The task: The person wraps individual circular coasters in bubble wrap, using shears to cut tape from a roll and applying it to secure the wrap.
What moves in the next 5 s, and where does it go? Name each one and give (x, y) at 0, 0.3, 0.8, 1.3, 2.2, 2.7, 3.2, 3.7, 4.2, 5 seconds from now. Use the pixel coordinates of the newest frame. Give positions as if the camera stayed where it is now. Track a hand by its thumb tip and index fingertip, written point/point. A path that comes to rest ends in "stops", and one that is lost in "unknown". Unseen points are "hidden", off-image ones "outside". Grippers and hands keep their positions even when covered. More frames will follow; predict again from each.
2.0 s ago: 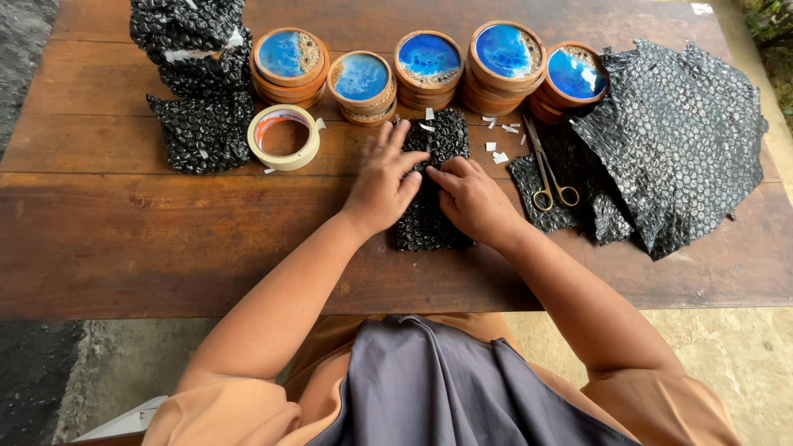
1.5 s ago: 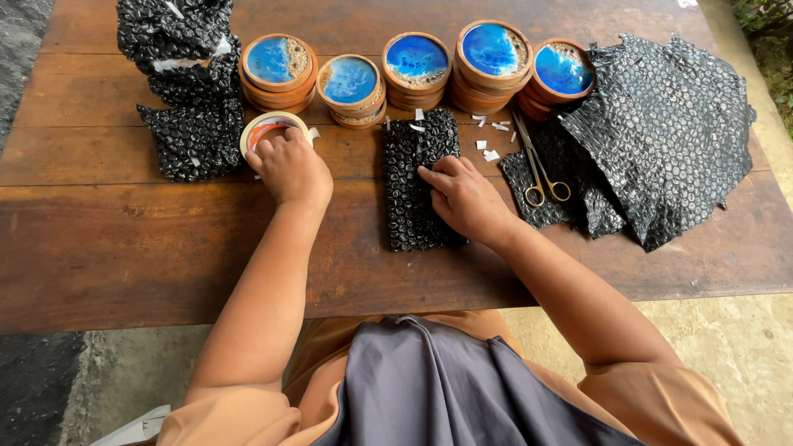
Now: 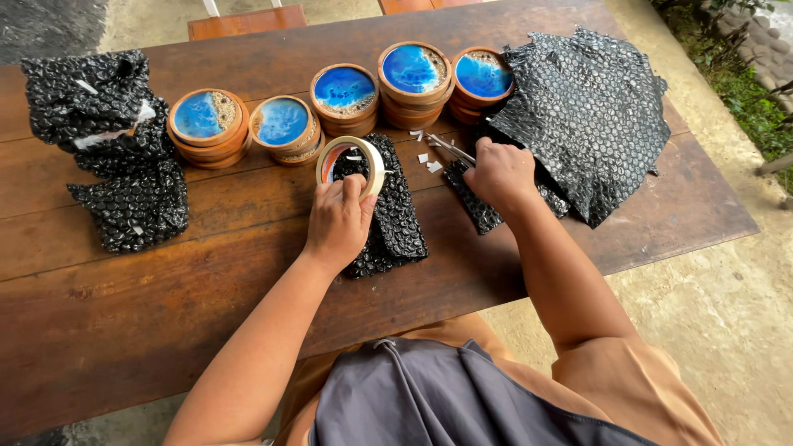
roll of cream tape: (349, 167) (344, 168) (339, 167) (279, 210) (308, 223) (311, 227) (314, 226) (313, 225) (281, 186) (312, 176)
gold-handled shears: (466, 157) (444, 153) (392, 177) (378, 178) (376, 183) (367, 175) (366, 189) (374, 190) (384, 196) (388, 162)
left hand: (376, 197)/(365, 190) (372, 193)/(360, 190) (352, 190)/(343, 183) (327, 207)/(325, 201) (359, 228)/(357, 199) (372, 228)/(356, 198) (374, 227)/(369, 196) (375, 226)/(366, 201) (326, 191)/(324, 170) (311, 190)/(302, 173)
right hand: (473, 171)/(486, 158) (451, 169)/(462, 156) (411, 198)/(386, 166) (407, 198)/(385, 171) (379, 209)/(391, 193) (381, 197)/(387, 187) (380, 207)/(381, 193) (388, 200)/(390, 187) (422, 200)/(417, 189) (417, 196)/(417, 180)

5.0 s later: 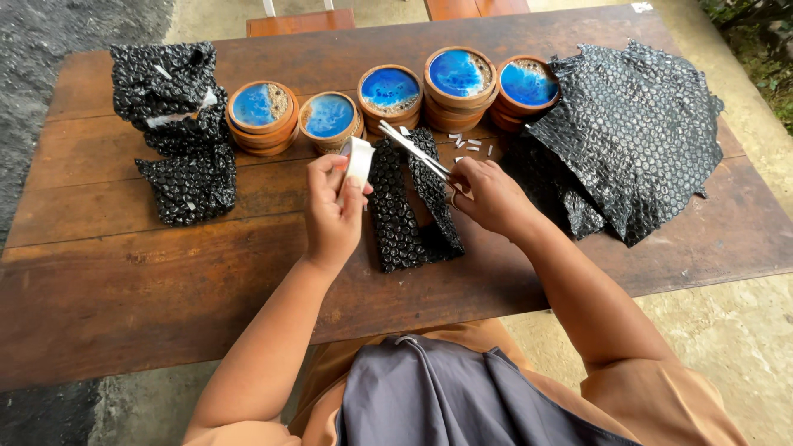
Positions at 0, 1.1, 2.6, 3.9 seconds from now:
roll of cream tape: (356, 167) (354, 172) (348, 169) (292, 195)
gold-handled shears: (428, 161) (394, 178) (394, 179) (395, 189)
right hand: (451, 197)/(453, 182) (417, 228)/(434, 191) (411, 227)/(430, 189) (422, 214)/(432, 180)

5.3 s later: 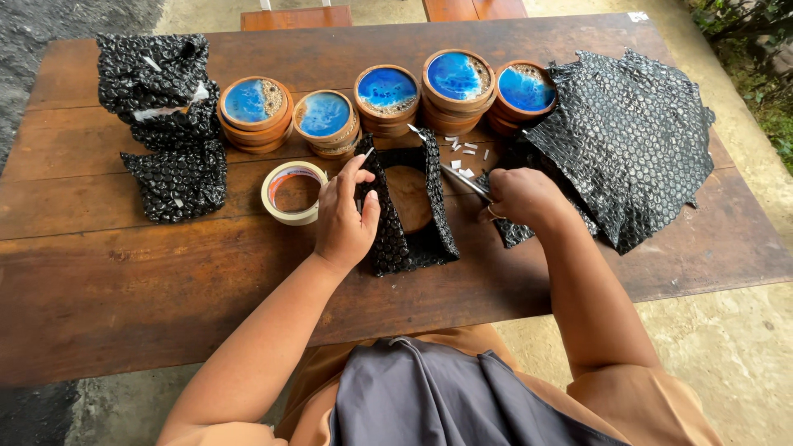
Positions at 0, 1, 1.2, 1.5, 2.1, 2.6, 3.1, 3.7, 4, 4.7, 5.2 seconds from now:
small white tape piece: (367, 155) (357, 152) (375, 158) (393, 163) (397, 163) (395, 161) (391, 157) (387, 157) (396, 177) (404, 186) (406, 186)
left hand: (370, 193)/(363, 156) (365, 201)/(353, 156) (378, 209)/(371, 160) (395, 218)/(388, 165) (399, 223)/(393, 167) (402, 226)/(392, 163) (402, 225)/(386, 161) (399, 217)/(386, 161) (393, 199)/(393, 174) (395, 190)/(395, 190) (397, 189)/(392, 191)
right hand: (489, 212)/(500, 198) (450, 189)/(459, 197) (436, 190)/(447, 198) (424, 195)/(443, 201) (411, 205)/(415, 201) (410, 207)/(410, 203) (411, 215)/(406, 195) (408, 215)/(404, 200) (407, 213)/(406, 199) stops

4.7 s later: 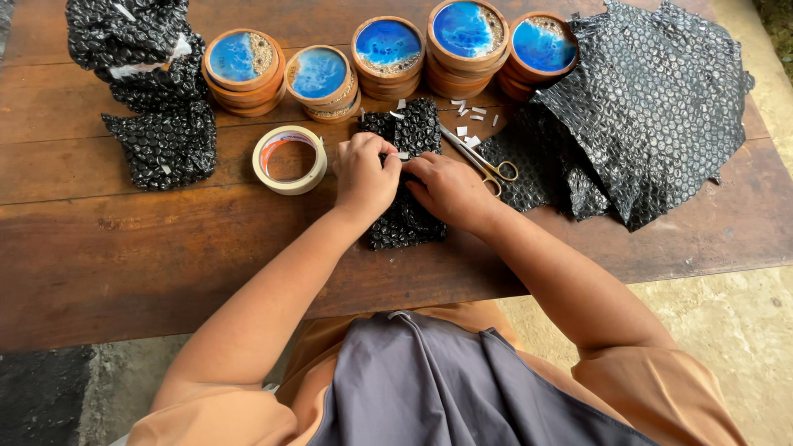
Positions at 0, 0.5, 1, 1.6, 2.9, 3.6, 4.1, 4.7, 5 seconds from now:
left hand: (393, 159)/(393, 159) (396, 158)/(390, 160) (387, 147)/(386, 150) (392, 155)/(389, 160) (390, 142)/(360, 112) (390, 150)/(367, 118) (395, 114)/(389, 119) (393, 117)/(392, 122) (391, 110)/(390, 117)
right hand: (408, 187)/(408, 172) (408, 187)/(409, 172) (410, 180)/(406, 171) (411, 181)/(409, 173) (408, 179)/(406, 169) (408, 182)/(404, 155) (413, 183)/(400, 144) stops

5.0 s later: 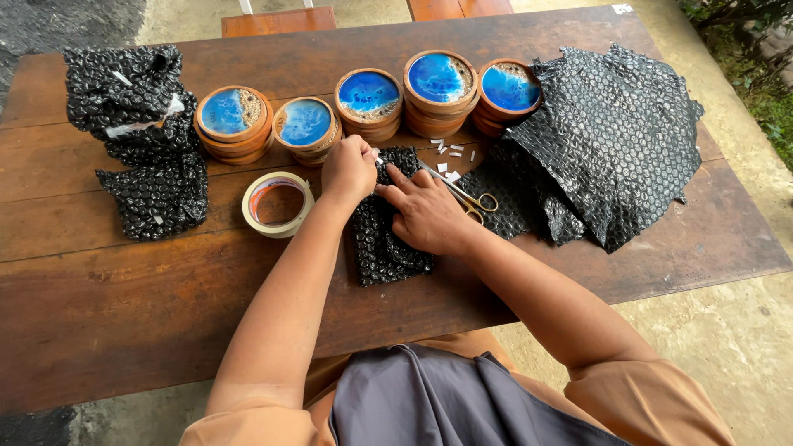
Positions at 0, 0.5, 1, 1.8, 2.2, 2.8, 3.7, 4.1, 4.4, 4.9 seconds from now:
thin white tape strip: (378, 159) (361, 148) (343, 214) (344, 220) (342, 213) (338, 203) (342, 221) (346, 219) hidden hidden
left hand: (372, 153)/(372, 158) (348, 142)/(358, 148) (336, 211)/(337, 208) (336, 213)/(335, 216) (343, 224)/(342, 215) (330, 200)/(328, 197) (335, 211)/(339, 209) (337, 222)/(336, 218) (331, 222)/(336, 209) (335, 218)/(338, 208)
right hand: (398, 220)/(380, 188) (397, 220)/(381, 187) (397, 220)/(378, 186) (398, 219)/(378, 186) (397, 220)/(378, 187) (396, 217)/(381, 188) (455, 154)/(460, 155) (454, 155)/(453, 153) (446, 160)/(444, 159) (437, 168)/(435, 165)

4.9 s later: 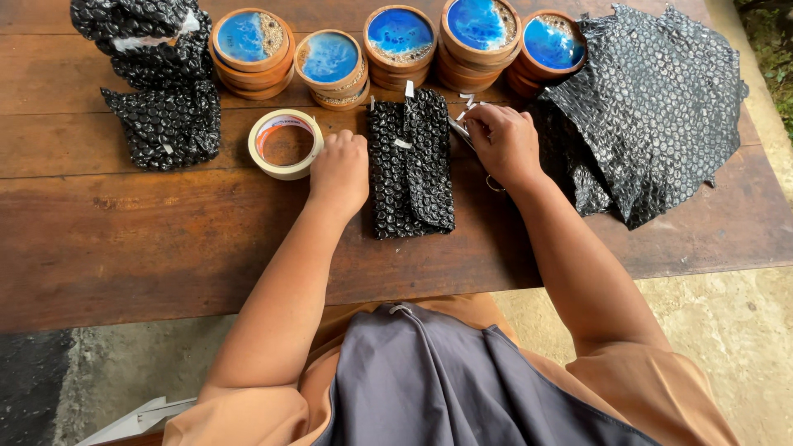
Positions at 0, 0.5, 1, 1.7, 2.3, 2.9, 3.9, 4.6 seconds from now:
gold-handled shears: (467, 136) (467, 136) (467, 136) (467, 136) (467, 136) (467, 136) (463, 76) (418, 109)
left hand: (354, 166)/(358, 156) (397, 130)/(402, 135) (444, 117)/(441, 104) (418, 88)/(415, 87) (413, 91)/(410, 83) (403, 92)/(404, 70) (405, 94)/(405, 96) (406, 95)/(406, 98)
right hand: (469, 122)/(467, 118) (449, 125)/(444, 122) (448, 119)/(449, 113) (470, 110)/(472, 106) (416, 128)/(416, 106) (431, 126)/(431, 115) (470, 118)/(467, 98) (453, 154)/(438, 129)

